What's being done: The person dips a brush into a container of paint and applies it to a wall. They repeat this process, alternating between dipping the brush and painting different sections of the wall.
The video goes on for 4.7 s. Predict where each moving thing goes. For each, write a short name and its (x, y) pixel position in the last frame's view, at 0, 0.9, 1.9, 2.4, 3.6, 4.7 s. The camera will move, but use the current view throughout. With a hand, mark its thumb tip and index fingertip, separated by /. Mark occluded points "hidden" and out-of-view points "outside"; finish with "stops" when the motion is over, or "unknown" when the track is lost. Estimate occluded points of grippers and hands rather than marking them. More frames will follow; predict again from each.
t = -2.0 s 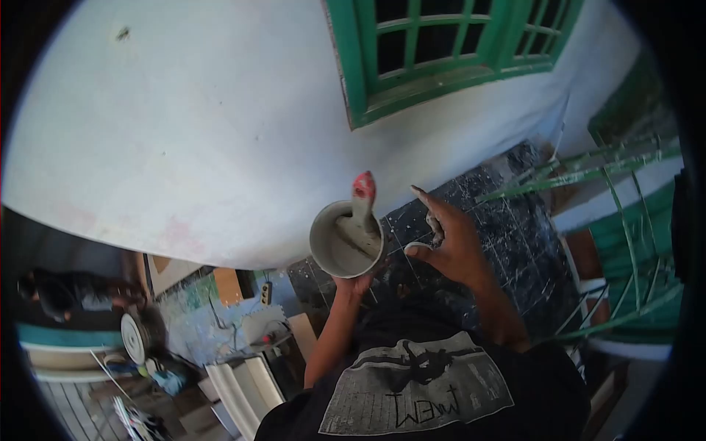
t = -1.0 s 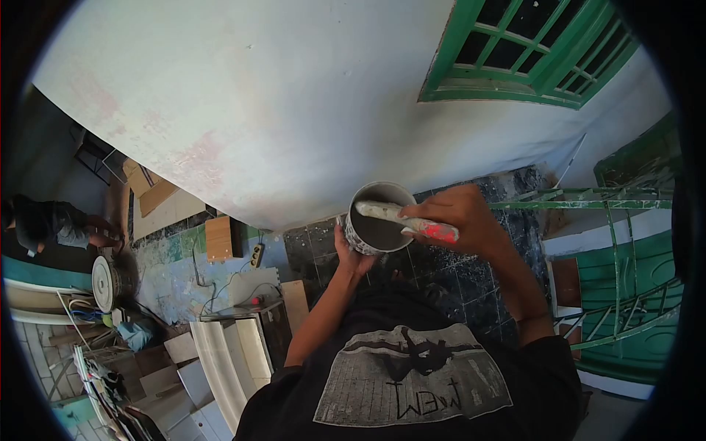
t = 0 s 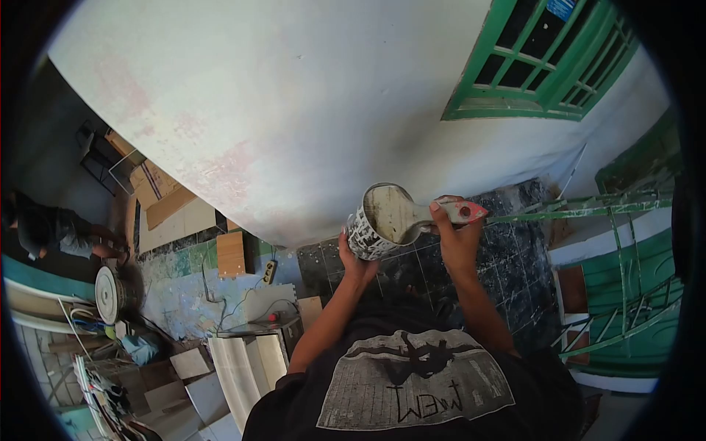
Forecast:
small paint container: (377, 224) (375, 223) (382, 228) (401, 246) (309, 265) (276, 273)
wide paintbrush with red-tipped handle: (417, 214) (406, 212) (421, 238) (442, 250) (331, 242) (271, 282)
left hand: (342, 229)/(367, 214) (336, 226)/(361, 211) (354, 243)/(372, 226) (369, 266)/(384, 245) (278, 273)/(292, 258) (253, 292)/(255, 274)
right hand: (435, 204)/(437, 204) (417, 224)/(420, 211) (431, 248)/(429, 234) (452, 256)/(447, 240) (346, 232)/(357, 211) (276, 288)/(280, 274)

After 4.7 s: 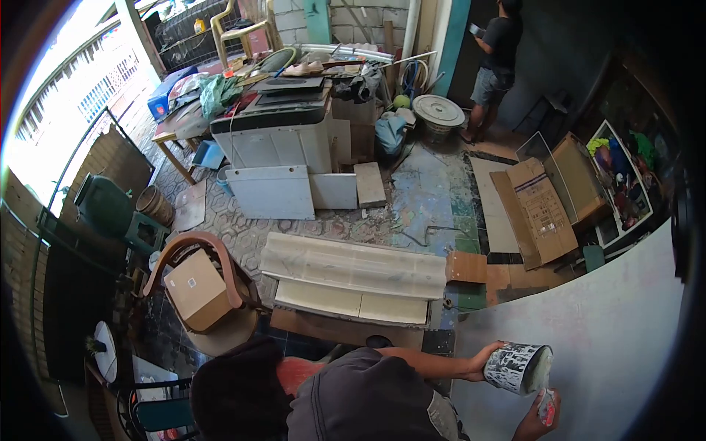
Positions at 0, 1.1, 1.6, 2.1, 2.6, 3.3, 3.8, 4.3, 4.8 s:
small paint container: (517, 368) (502, 391) (497, 400) (504, 391) (497, 417) outside outside outside outside
wide paintbrush with red-tipped handle: (543, 388) (525, 414) (517, 426) (527, 433) outside outside outside outside hidden
left hand: (507, 344)/(519, 350) (502, 362)/(510, 375) (502, 370)/(509, 384) (513, 369)/(518, 389) (507, 397)/(507, 416) outside outside outside outside
right hand: (539, 391)/(546, 395) (526, 422)/(528, 426) (513, 436)/outside outside outside outside outside outside outside

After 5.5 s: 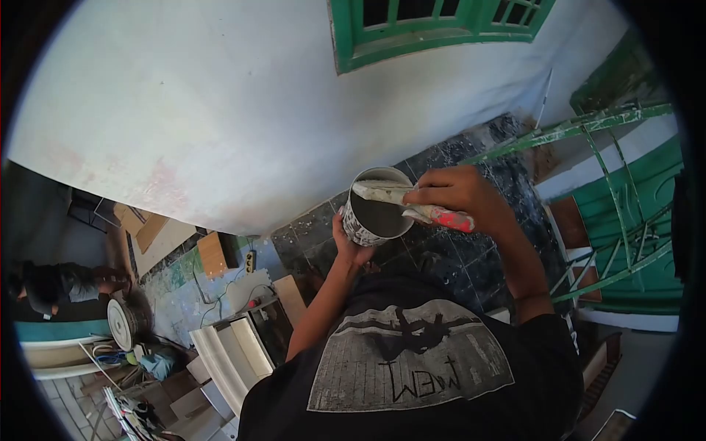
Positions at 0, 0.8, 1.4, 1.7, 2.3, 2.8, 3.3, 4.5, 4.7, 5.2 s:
small paint container: (377, 211) (319, 209) (270, 211) (234, 211) (201, 218) (214, 207) (222, 201) (220, 197) (221, 197) (228, 193)
wide paintbrush with red-tipped handle: (406, 200) (374, 176) (322, 6) hidden (317, 89) hidden (335, 126) (337, 55) outside (348, 96)
left hand: (340, 209)/(369, 197) (293, 222)/(315, 197) (252, 225)/(278, 201) (214, 219)/(240, 197) (185, 223)/(212, 205) (198, 213)/(224, 190) (218, 202)/(238, 185) (216, 201)/(238, 181) (217, 202)/(238, 180) (224, 197)/(245, 176)
right hand: (422, 220)/(409, 201) (402, 162)/(402, 159) (351, 10)/(357, 14) unknown

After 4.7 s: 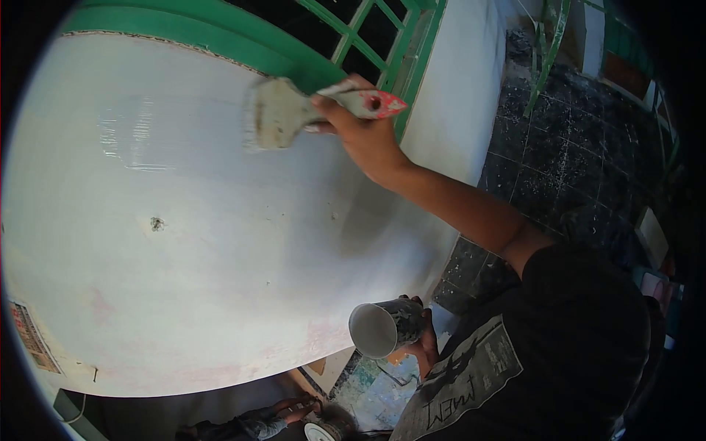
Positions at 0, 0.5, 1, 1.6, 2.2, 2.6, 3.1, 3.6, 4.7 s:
small paint container: (386, 327) (390, 322) (394, 321) (397, 320) (394, 321) (392, 314) (392, 318) (389, 325) (371, 350)
wide paintbrush with red-tipped handle: (309, 110) (420, 171) (392, 154) (349, 128) (291, 116) (318, 107) (364, 145) (216, 130) (307, 193)
left hand: (386, 334)/(391, 306) (390, 328)/(394, 300) (394, 326)/(401, 299) (393, 327)/(400, 299) (384, 331)/(394, 303) (383, 325)/(395, 297) (386, 331)/(396, 302) (381, 335)/(390, 305) (369, 358)/(375, 332)
right hand: (318, 96)/(325, 95) (427, 166)/(432, 166) (405, 148)/(410, 149) (357, 120)/(365, 122) (313, 108)/(320, 106) (346, 100)/(352, 95) (378, 136)/(385, 136) (225, 125)/(241, 112) (324, 191)/(325, 177)

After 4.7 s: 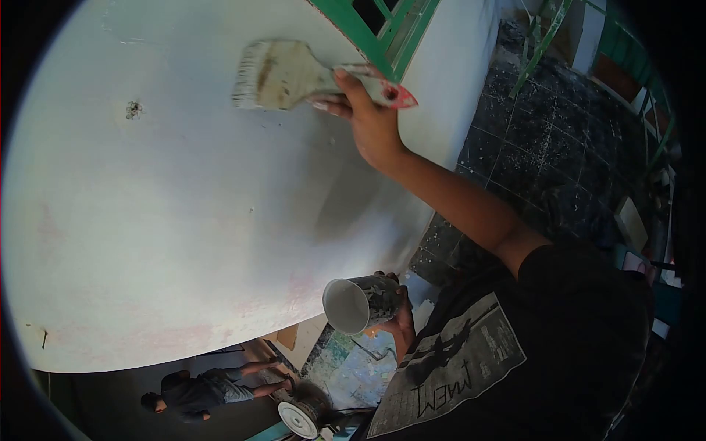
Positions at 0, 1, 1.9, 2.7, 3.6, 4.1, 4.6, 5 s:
small paint container: (361, 303) (376, 283) (395, 259) (394, 269) (382, 281) (376, 285) (400, 246) (409, 243)
wide paintbrush with red-tipped handle: (316, 80) (357, 90) (380, 86) (368, 55) (349, 65) (431, 158) (412, 125) (443, 155)
left hand: (358, 312)/(364, 282) (380, 291)/(384, 259) (398, 263)/(402, 235) (402, 270)/(400, 242) (382, 287)/(383, 256) (377, 282)/(385, 257) (405, 238)/(408, 220) (413, 237)/(417, 221)
right hand: (338, 75)/(337, 69) (378, 91)/(373, 88) (393, 93)/(394, 95) (368, 56)/(373, 58) (355, 65)/(362, 61) (438, 157)/(441, 157) (421, 126)/(420, 125) (449, 153)/(450, 157)

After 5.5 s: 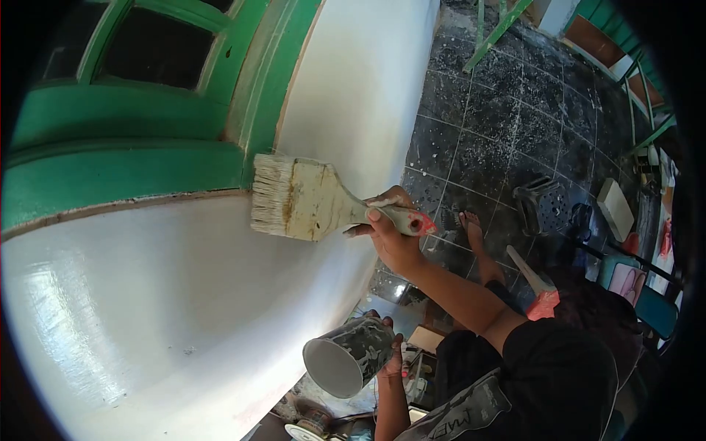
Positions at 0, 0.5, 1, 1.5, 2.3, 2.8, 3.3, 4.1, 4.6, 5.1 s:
small paint container: (347, 355) (352, 347) (350, 341) (354, 336) (361, 317) (357, 323) (360, 329) (365, 334) (363, 341) (363, 343)
wide paintbrush with red-tipped handle: (338, 206) (377, 178) (393, 164) (372, 141) (382, 97) (407, 131) (377, 95) (402, 66) (409, 54) (383, 114)
left hand: (354, 344)/(355, 321) (357, 335)/(360, 312) (354, 327)/(358, 304) (359, 321)/(360, 299) (368, 306)/(370, 281) (364, 311)/(365, 284) (369, 318)/(370, 290) (371, 320)/(370, 292) (366, 325)/(368, 297) (368, 325)/(369, 301)
right hand: (369, 207)/(374, 203) (376, 178)/(381, 179) (404, 159)/(407, 161) (382, 138)/(388, 139) (382, 97)/(389, 98) (417, 124)/(418, 126) (381, 100)/(384, 96) (409, 65)/(412, 65) (427, 58)/(430, 62) (406, 123)/(412, 124)

